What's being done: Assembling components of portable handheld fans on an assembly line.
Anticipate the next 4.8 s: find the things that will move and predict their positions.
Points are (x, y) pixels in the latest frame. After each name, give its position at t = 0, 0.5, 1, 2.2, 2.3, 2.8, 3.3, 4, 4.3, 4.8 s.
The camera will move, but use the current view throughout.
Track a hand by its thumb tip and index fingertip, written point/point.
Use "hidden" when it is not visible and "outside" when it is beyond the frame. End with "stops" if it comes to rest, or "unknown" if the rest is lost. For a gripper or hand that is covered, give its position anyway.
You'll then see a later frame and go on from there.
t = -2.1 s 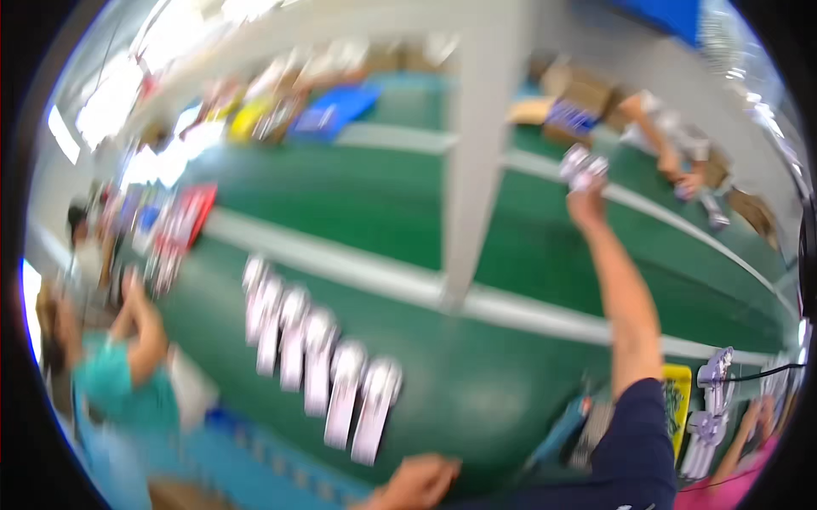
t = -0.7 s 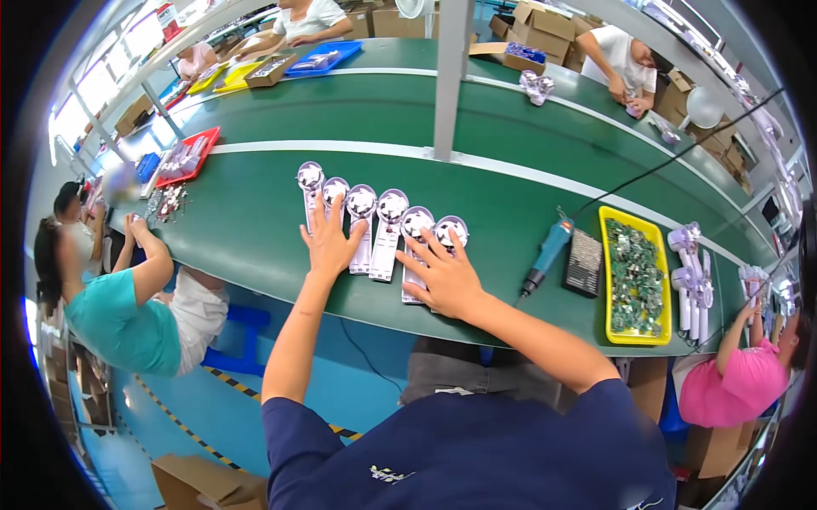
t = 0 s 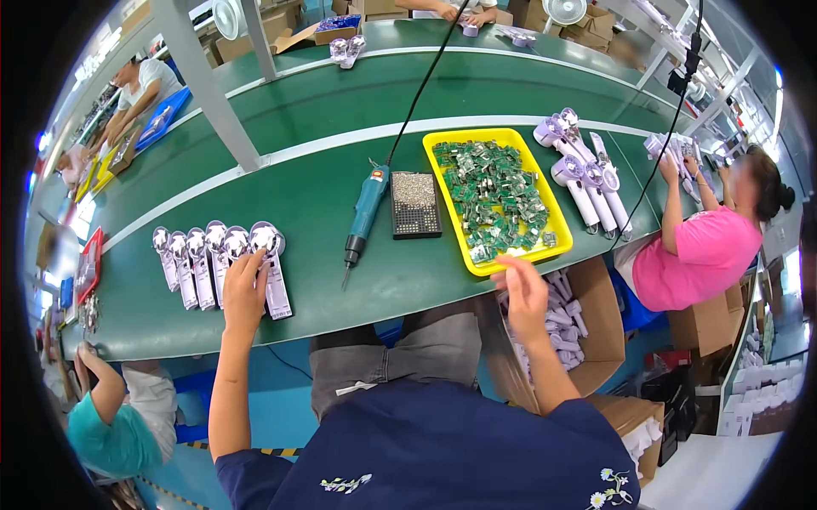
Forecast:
lilac fan housing: (271, 264) (308, 258) (309, 251) (327, 262) stops
small green circuit board: hidden hidden (427, 207) (347, 262) (335, 260) (331, 267) stops
left hand: (265, 267)/(263, 252) (296, 263)/(297, 255) (370, 250)/(356, 211) (322, 267)/(317, 253) (320, 265)/(316, 256) (320, 261)/(315, 253) (320, 266)/(314, 253) (321, 269)/(316, 257) stops
right hand: (507, 270)/(500, 260) (468, 206)/(466, 187) (431, 217)/(422, 197) (351, 275)/(348, 252) (341, 272)/(337, 250) (341, 275)/(332, 253) (337, 270)/(345, 236) stops

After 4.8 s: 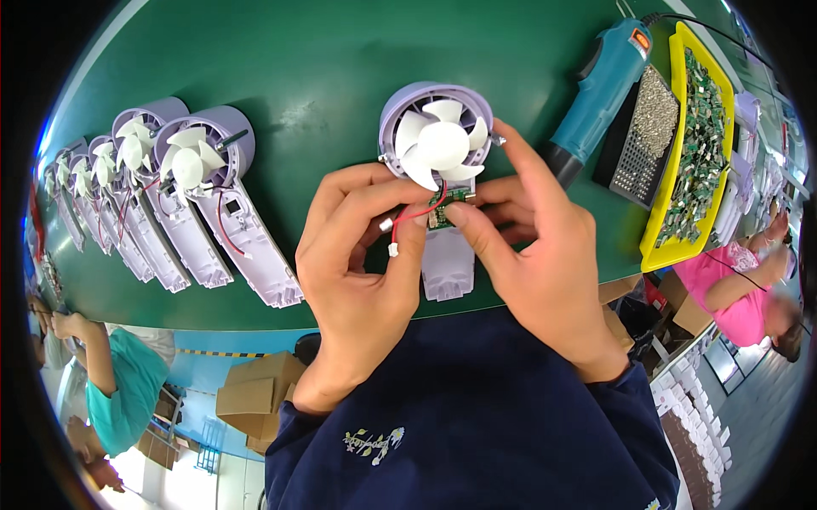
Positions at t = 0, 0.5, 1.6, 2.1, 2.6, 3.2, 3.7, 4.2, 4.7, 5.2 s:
teal electric screwdriver: (600, 96) (600, 96) (600, 96) (600, 96) (600, 96) (600, 96) (600, 96) (602, 74) (784, 262) (683, 143)
lilac fan housing: (442, 189) (440, 182) (439, 179) (437, 176) (442, 184) (444, 180) (442, 183) (442, 179) (462, 166) (503, 118)
small green circuit board: (448, 208) (447, 205) (444, 203) (446, 199) (450, 203) (453, 204) (445, 206) (447, 194) (466, 179) (507, 127)
black screw tray: (641, 135) (641, 135) (641, 135) (641, 135) (641, 135) (641, 135) (641, 135) (641, 135) (641, 135) (623, 120)
left hand: (417, 214)/(418, 188) (415, 204)/(418, 187) (423, 226)/(415, 188) (423, 222)/(406, 189) (417, 205)/(405, 180) (421, 209)/(403, 194) (435, 226)/(433, 184) (435, 212)/(435, 174) (449, 198)/(450, 160) (493, 144)/(491, 106)
right hand: (457, 214)/(492, 128) (455, 209)/(484, 123) (457, 208)/(487, 122) (449, 199)/(486, 111) (450, 202)/(486, 115) (451, 206)/(495, 115) (451, 202)/(478, 118) (542, 121)/(645, 75) (785, 307)/(782, 218) (677, 180)/(626, 135)

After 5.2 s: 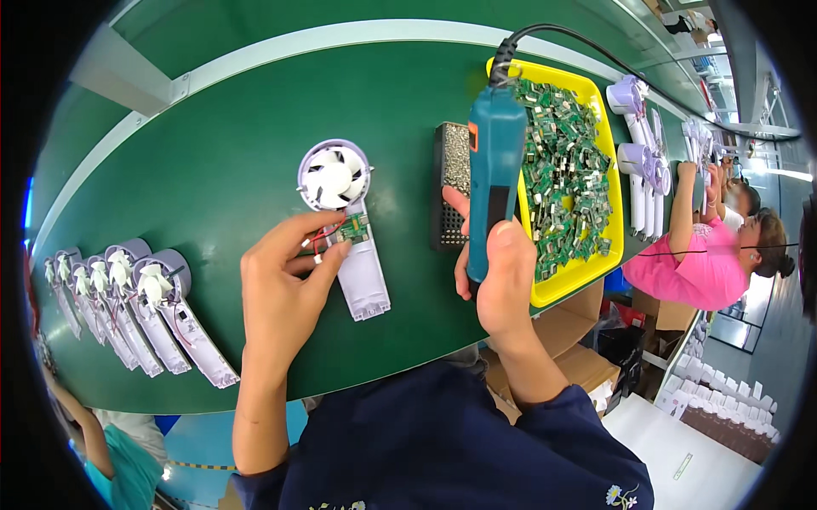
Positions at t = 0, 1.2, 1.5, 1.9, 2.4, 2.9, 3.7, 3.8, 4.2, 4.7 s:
teal electric screwdriver: (495, 178) (596, 237) (586, 239) (576, 242) (566, 259) (575, 302) (511, 345) (503, 335) (662, 308) (666, 300)
lilac fan housing: (347, 223) (351, 225) (352, 224) (352, 224) (353, 227) (357, 229) (361, 228) (363, 227) (364, 226) (331, 209)
small green circuit board: (352, 229) (359, 236) (359, 236) (359, 237) (360, 239) (365, 239) (370, 237) (372, 235) (370, 231) (330, 212)
black screw tray: (453, 182) (427, 195) stops
left hand: (343, 247)/(337, 217) (347, 252)/(346, 223) (347, 256)/(345, 226) (343, 263)/(340, 229) (343, 264)/(340, 230) (356, 258)/(350, 225) (361, 257)/(354, 228) (360, 254)/(357, 223) (362, 249)/(358, 217) (321, 218)/(322, 194)
right hand: (500, 215)/(460, 194) (627, 340)/(531, 181) (610, 341)/(527, 190) (594, 344)/(516, 186) (589, 360)/(494, 202) (590, 412)/(523, 253) (509, 450)/(428, 277) (503, 442)/(408, 273) (686, 375)/(634, 273) (674, 344)/(635, 284)

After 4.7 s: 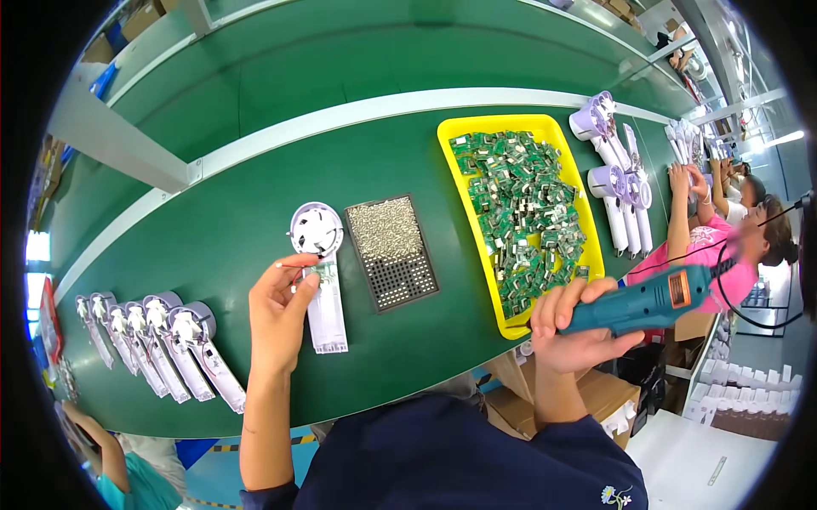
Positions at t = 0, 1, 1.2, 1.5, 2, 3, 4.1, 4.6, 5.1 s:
teal electric screwdriver: (632, 303) (441, 121) (452, 114) (495, 117) (432, 263) (373, 298) (375, 286) (366, 289) (363, 291)
lilac fan housing: (322, 270) (389, 139) (399, 140) stops
lilac fan housing: (207, 354) (207, 354) (207, 354) (207, 354) (207, 354) (199, 341) (331, 352) stops
small green circuit board: (322, 273) (392, 133) (402, 138) (402, 128) stops
small green circuit board: hidden hidden hidden (449, 187) (353, 317) (352, 371) (345, 362) stops
left hand: (315, 278)/(315, 260) (385, 133)/(386, 121) (396, 144)/(397, 128) (418, 195)/(402, 144) (371, 327)/(328, 287) (213, 337)/(203, 329) (325, 361)/(314, 356) stops
right hand: (648, 343)/(589, 295) (461, 156)/(472, 132) (466, 153)/(476, 129) (464, 190)/(475, 152) (385, 334)/(399, 295) (357, 360)/(365, 333) (354, 362)/(361, 325) (347, 357)/(359, 325) (343, 357)/(358, 330)

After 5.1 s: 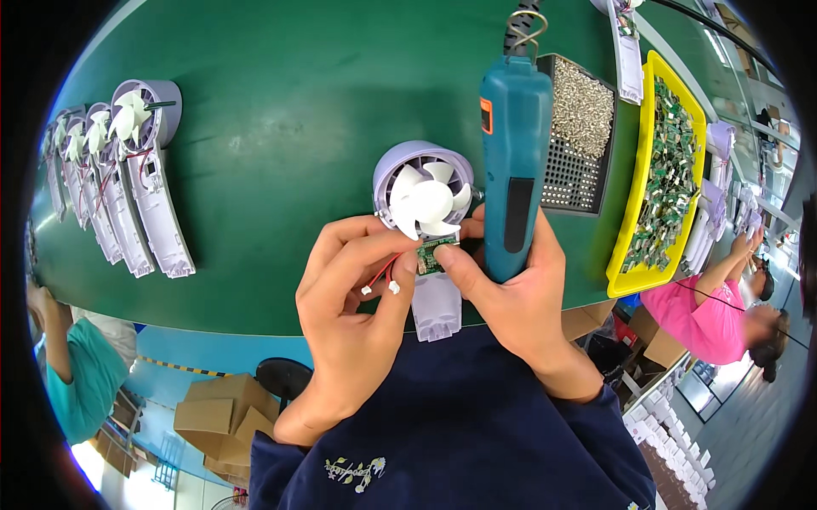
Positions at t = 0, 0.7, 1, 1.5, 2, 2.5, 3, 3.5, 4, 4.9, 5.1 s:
teal electric screwdriver: (513, 168) (506, 167) (531, 161) (739, 243) (726, 223) (732, 236) (729, 295) (717, 295) (709, 277) (700, 327) (694, 338)
lilac fan housing: (429, 237) (425, 236) (426, 234) (483, 162) (500, 146) (517, 144) (472, 149) (488, 147) (483, 163) stops
small green circuit board: (437, 254) (434, 252) (433, 251) (483, 179) (502, 164) (519, 160) (478, 165) (494, 160) (485, 174) stops
left hand: (410, 259)/(407, 236) (415, 269)/(420, 240) (420, 273)/(422, 237) (464, 198)/(477, 159) (480, 186)/(490, 146) (493, 180)/(509, 143) (456, 186)/(475, 143) (472, 181)/(492, 139) (466, 191)/(481, 153) unknown
right hand: (443, 250)/(473, 217) (438, 254)/(471, 219) (499, 254)/(506, 211) (762, 316)/(756, 196) (740, 318)/(717, 170) (728, 327)/(710, 173) (725, 404)/(714, 238) (653, 287)/(684, 237) (701, 351)/(658, 235) (678, 403)/(672, 262) (668, 408)/(656, 261)

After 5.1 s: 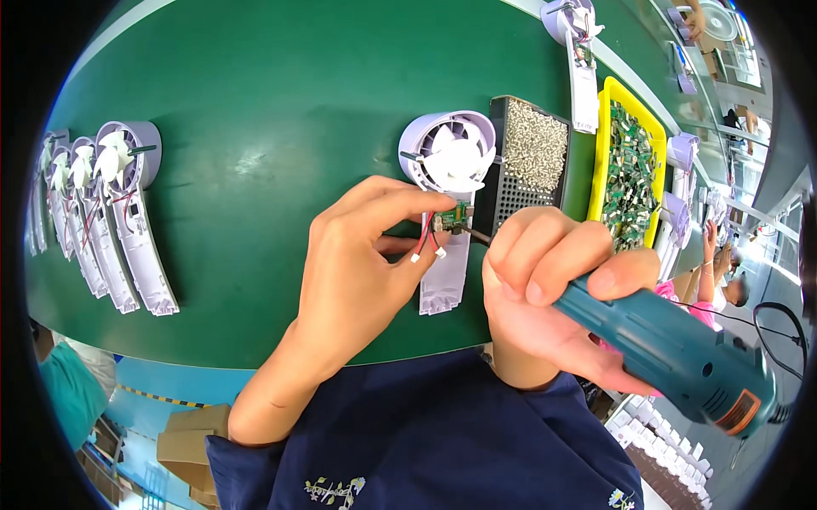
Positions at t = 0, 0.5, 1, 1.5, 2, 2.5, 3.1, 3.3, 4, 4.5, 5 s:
teal electric screwdriver: (657, 347) (684, 355) (564, 190) (530, 186) (559, 174) (626, 79) (641, 82) (662, 105) (487, 171) (464, 177) (560, 257)
lilac fan housing: (447, 207) (450, 208) (464, 213) (468, 222) (512, 210) (510, 15) (527, 39) (521, 37) (552, 32) stops
lilac fan housing: (134, 214) (134, 214) (134, 214) (134, 214) (134, 214) (134, 214) (134, 214) (134, 214) (134, 214) (139, 204) (380, 256)
small green circuit board: (451, 218) (453, 217) (463, 226) (467, 234) (509, 222) (508, 12) (529, 38) (524, 37) (553, 30) stops
small green circuit board: hidden hidden hidden hidden hidden hidden hidden hidden (374, 241) (371, 259) (469, 322)
left hand: (434, 233)/(450, 197) (437, 231)/(453, 194) (445, 242)/(453, 199) (429, 249)/(436, 206) (450, 232)/(467, 186) (492, 26)/(489, 3) (513, 48)/(519, 27) (509, 48)/(515, 26) (355, 266)/(352, 239) (165, 215)/(151, 183) (370, 275)/(389, 257)
right hand: (643, 412)/(611, 286) (659, 408)/(649, 278) (484, 246)/(488, 206) (475, 255)/(468, 217) (514, 243)/(501, 211) (617, 120)/(625, 102) (626, 118)/(633, 109) (630, 141)/(639, 126) (409, 259)/(424, 211) (391, 275)/(406, 223) (477, 320)/(493, 286)

